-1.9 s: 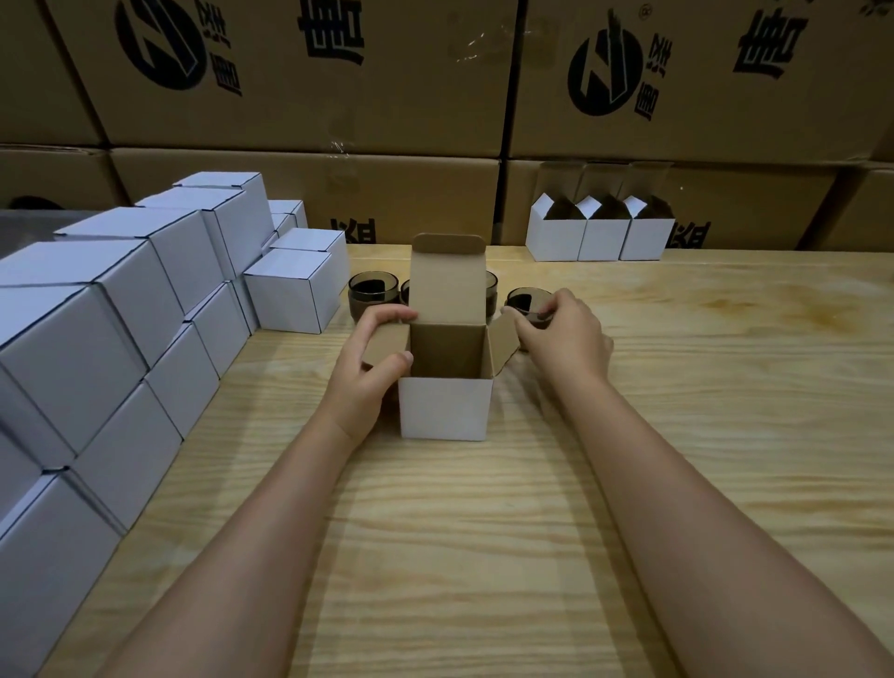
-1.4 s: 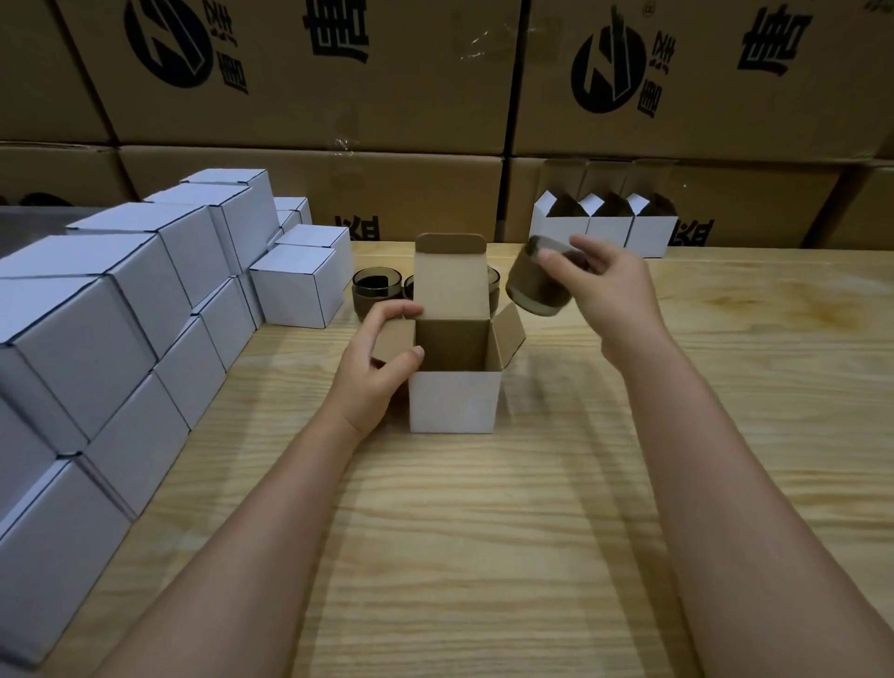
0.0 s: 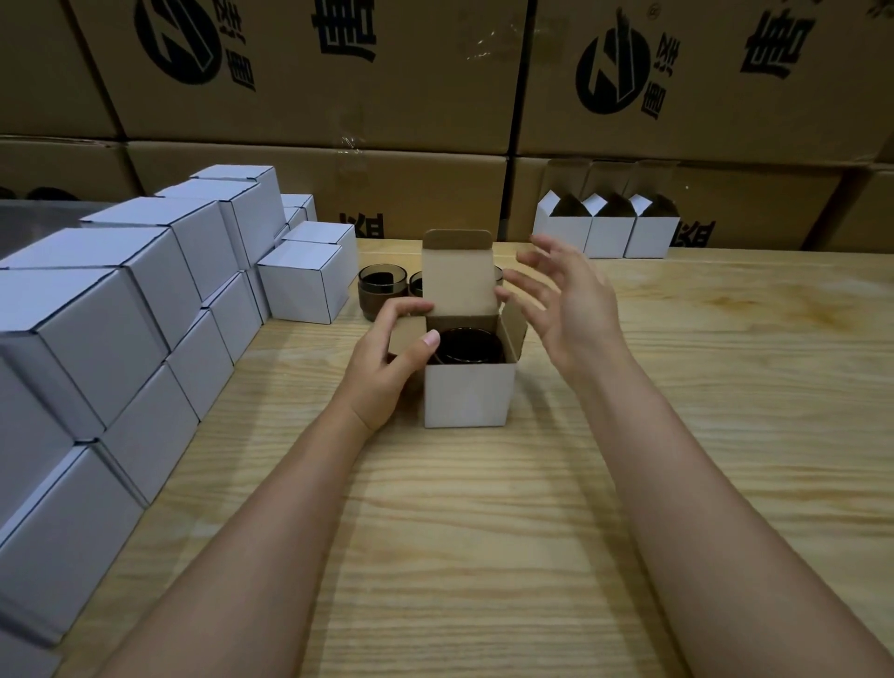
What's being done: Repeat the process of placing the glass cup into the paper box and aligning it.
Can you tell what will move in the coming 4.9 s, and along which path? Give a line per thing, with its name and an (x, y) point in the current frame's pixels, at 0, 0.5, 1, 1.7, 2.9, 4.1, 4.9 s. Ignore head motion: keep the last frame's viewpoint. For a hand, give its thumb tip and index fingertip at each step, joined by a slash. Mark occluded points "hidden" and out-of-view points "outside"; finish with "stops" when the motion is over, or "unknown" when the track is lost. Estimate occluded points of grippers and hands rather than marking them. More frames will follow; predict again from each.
white paper box: (468, 372) (462, 372) (463, 371) (460, 373) (432, 349) (282, 307) (282, 307)
left hand: (432, 331)/(435, 303) (408, 311)/(408, 270) (429, 336)/(436, 308) (424, 323)/(442, 312) (460, 355)/(425, 331) (366, 325)/(357, 352) (363, 352)/(360, 364)
right hand: (544, 254)/(529, 239) (485, 339)/(467, 293) (520, 310)/(476, 295) (482, 353)/(491, 332) (469, 321)/(466, 286) (546, 295)/(531, 289) (562, 235)/(562, 234)

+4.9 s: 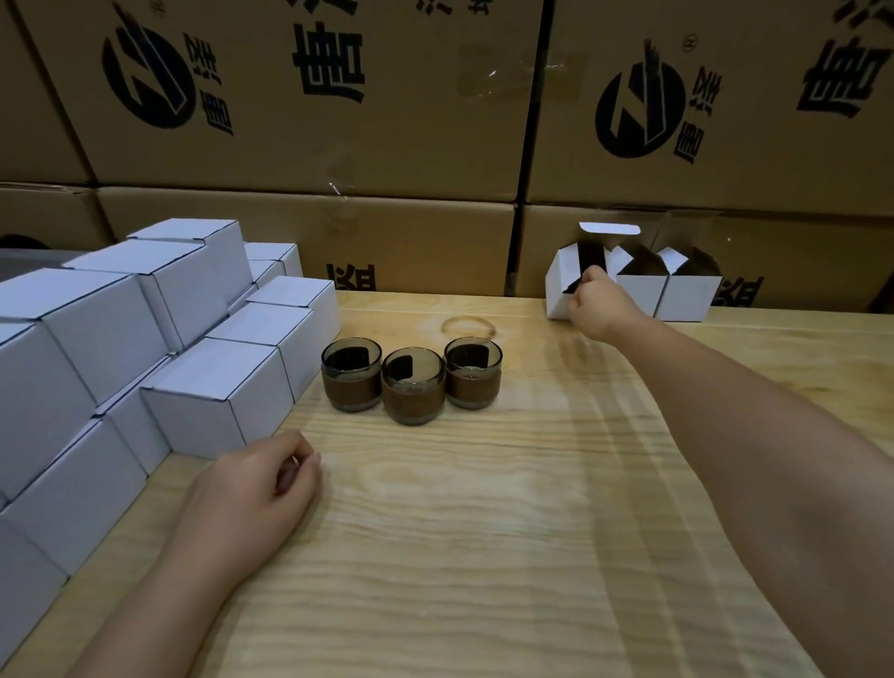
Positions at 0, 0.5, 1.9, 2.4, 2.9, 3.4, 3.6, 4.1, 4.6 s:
white paper box: (573, 282) (545, 388) (450, 525) (442, 539) (432, 529) (434, 528) (435, 525) (437, 530) (440, 519)
smoky glass cup with brown sleeve: (472, 373) (472, 373) hidden hidden (485, 371) (524, 427) (553, 377) (427, 458) (437, 476)
left hand: (315, 461)/(306, 480) (330, 454)/(326, 468) (394, 497)/(420, 394) (402, 532)/(415, 425) (395, 518)/(404, 414) (397, 512)/(406, 414) (399, 514)/(407, 414) (405, 512)/(406, 413) (406, 511)/(404, 412)
right hand: (578, 298)/(579, 295) (544, 379)/(570, 401) (548, 467)/(509, 391) (543, 477)/(480, 421) (460, 360)/(485, 347) (528, 416)/(540, 415) (539, 335)/(577, 366) (394, 415)/(453, 436) (421, 389)/(446, 414)

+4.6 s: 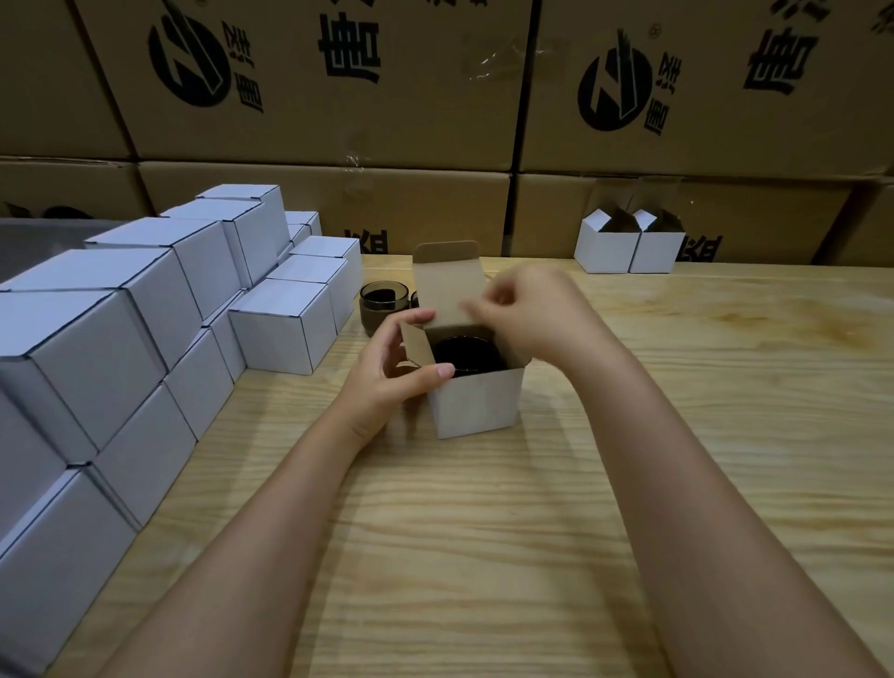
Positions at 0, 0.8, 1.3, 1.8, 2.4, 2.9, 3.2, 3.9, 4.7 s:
white paper box: (474, 380) (469, 379) (461, 380) (457, 379) (450, 372) (298, 356) (251, 356) stops
left hand: (451, 373)/(439, 318) (437, 339)/(436, 309) (424, 332)/(445, 322) (445, 345)/(442, 326) (444, 352)/(451, 343) (342, 366)/(315, 350) (286, 356)/(277, 339) (407, 384)/(409, 384) (391, 396)/(406, 389)
right hand: (455, 294)/(472, 315) (472, 336)/(478, 292) (472, 350)/(477, 329) (471, 366)/(475, 338) (471, 352)/(460, 342) (492, 319)/(460, 320) (479, 336)/(459, 327) (564, 304)/(557, 294) (595, 249)/(601, 234)

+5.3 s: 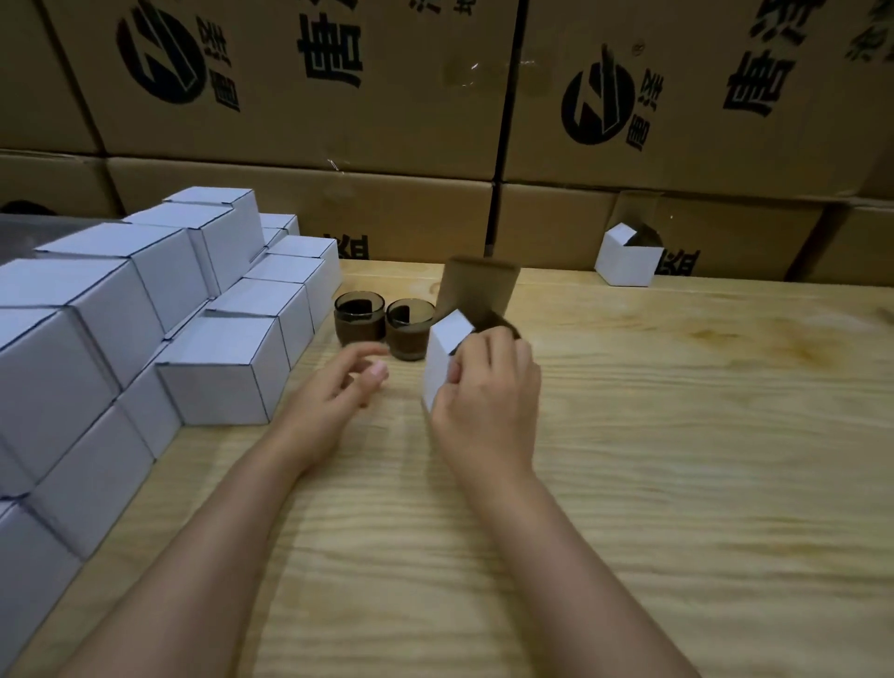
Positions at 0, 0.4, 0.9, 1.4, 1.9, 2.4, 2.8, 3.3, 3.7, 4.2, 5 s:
white paper box: (458, 368) (425, 397) (437, 402) (444, 408) (458, 415) (461, 416) (463, 416) (456, 409) (453, 410) (454, 408) (444, 407)
smoky glass cup with brown sleeve: (411, 328) (411, 328) (411, 328) (411, 328) (411, 328) (409, 321) (418, 224) (459, 353) (455, 379) (452, 385) hidden
left hand: (379, 366)/(393, 351) (421, 364)/(400, 313) (416, 361)/(411, 329) (422, 372)/(410, 337) (445, 385)/(430, 350) (447, 389)/(435, 352) (445, 386)/(432, 351) (446, 387)/(419, 340) (437, 388)/(418, 338) (440, 393)/(420, 341) (411, 355)/(431, 337)
right hand: (467, 368)/(463, 367) (422, 395)/(417, 402) (494, 363)/(481, 358) (506, 362)/(479, 317) (415, 292)/(418, 264) (380, 325)/(410, 308) (401, 202)/(415, 185) (442, 353)/(432, 316) (433, 389)/(414, 355) (530, 265)/(500, 259) (457, 363)/(463, 340)

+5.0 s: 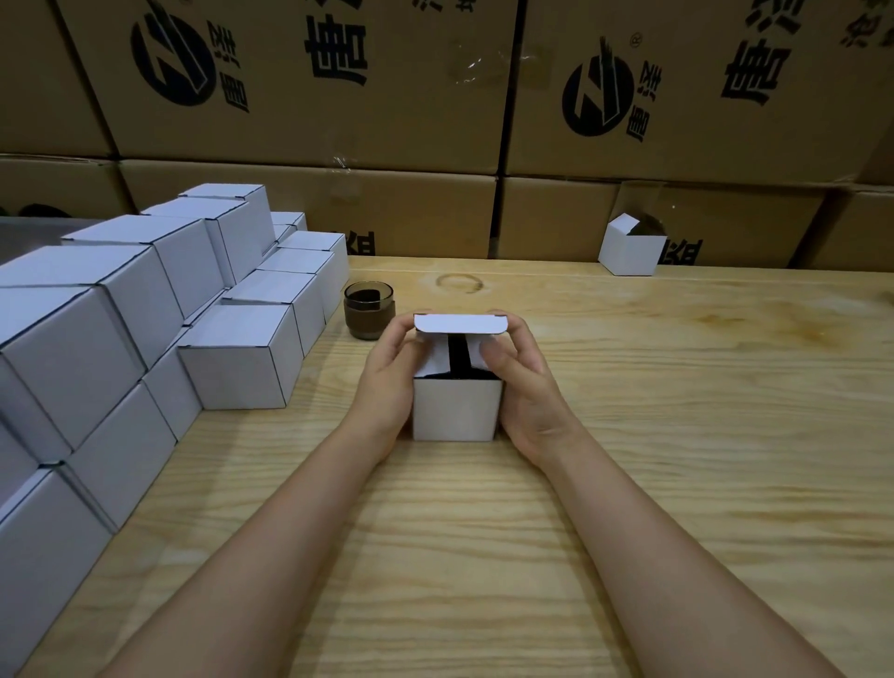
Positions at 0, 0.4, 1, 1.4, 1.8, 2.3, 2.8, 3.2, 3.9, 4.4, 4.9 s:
white paper box: (457, 386) (451, 386) (449, 385) (421, 371) (281, 408) (209, 408) (209, 408) (209, 408) (209, 408) hidden hidden
white paper box: (631, 246) (631, 246) (631, 246) (631, 246) (631, 246) (631, 246) (631, 246) (631, 246) (614, 246) (499, 303) (501, 334)
left hand: (423, 336)/(443, 318) (421, 312)/(446, 328) (444, 368)/(447, 351) (471, 385)/(426, 361) (314, 409)/(289, 391) (318, 373)/(296, 331) (413, 381)/(412, 377) (425, 380)/(417, 382) (420, 387)/(411, 394) (442, 387)/(417, 359) (432, 387)/(422, 361)
right hand: (470, 339)/(475, 319) (463, 364)/(467, 342) (473, 362)/(461, 359) (492, 324)/(463, 304) (478, 338)/(448, 331) (477, 338)/(453, 332) (533, 327)/(523, 318) (628, 255)/(620, 259) (626, 240)/(630, 241) (503, 313)/(500, 317) (407, 320)/(398, 299)

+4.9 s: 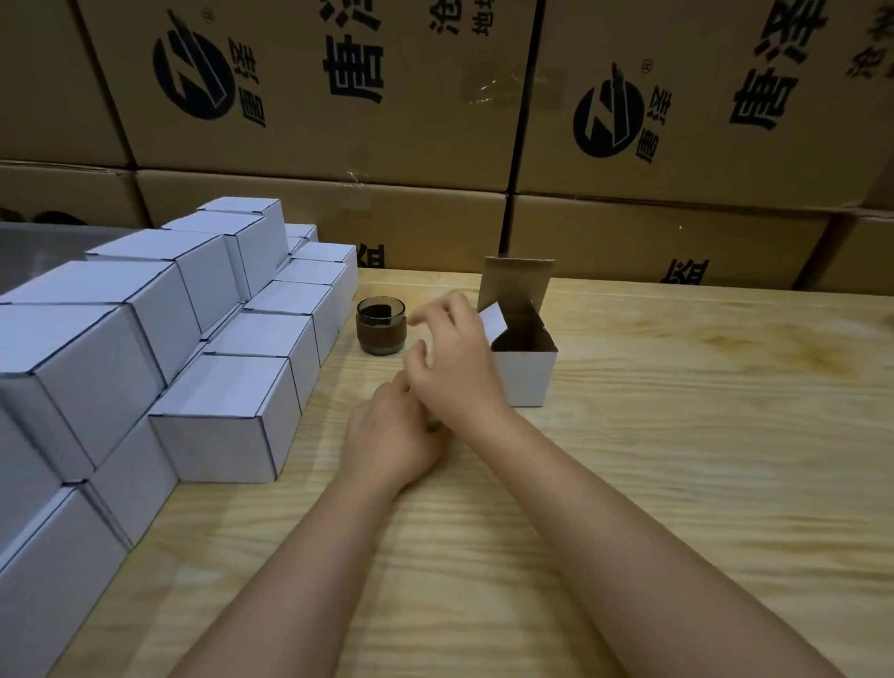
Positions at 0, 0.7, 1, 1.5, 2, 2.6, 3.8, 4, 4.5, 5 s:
white paper box: (518, 356) (518, 356) (518, 356) (518, 356) (510, 378) (538, 419) (547, 423) (541, 414) (542, 419) (545, 420)
smoky glass cup with brown sleeve: (381, 326) (384, 356) (423, 386) (479, 434) (428, 397) (412, 402) (412, 402) (406, 404) (490, 323) (544, 389)
left hand: (443, 406)/(433, 378) (449, 412)/(439, 424) (501, 427)/(482, 457) (504, 404)/(480, 366) (448, 394)/(444, 346) (511, 437)/(534, 399) (523, 425)/(510, 395) (518, 424)/(501, 393) (543, 422)/(512, 358) (543, 421)/(506, 350)
right hand: (421, 339)/(412, 318) (362, 348)/(400, 349) (410, 388)/(439, 362) (506, 372)/(498, 334) (555, 333)/(534, 322) (603, 375)/(590, 336) (444, 355)/(413, 308) (404, 410)/(374, 352) (469, 318)/(455, 264) (528, 404)/(507, 359)

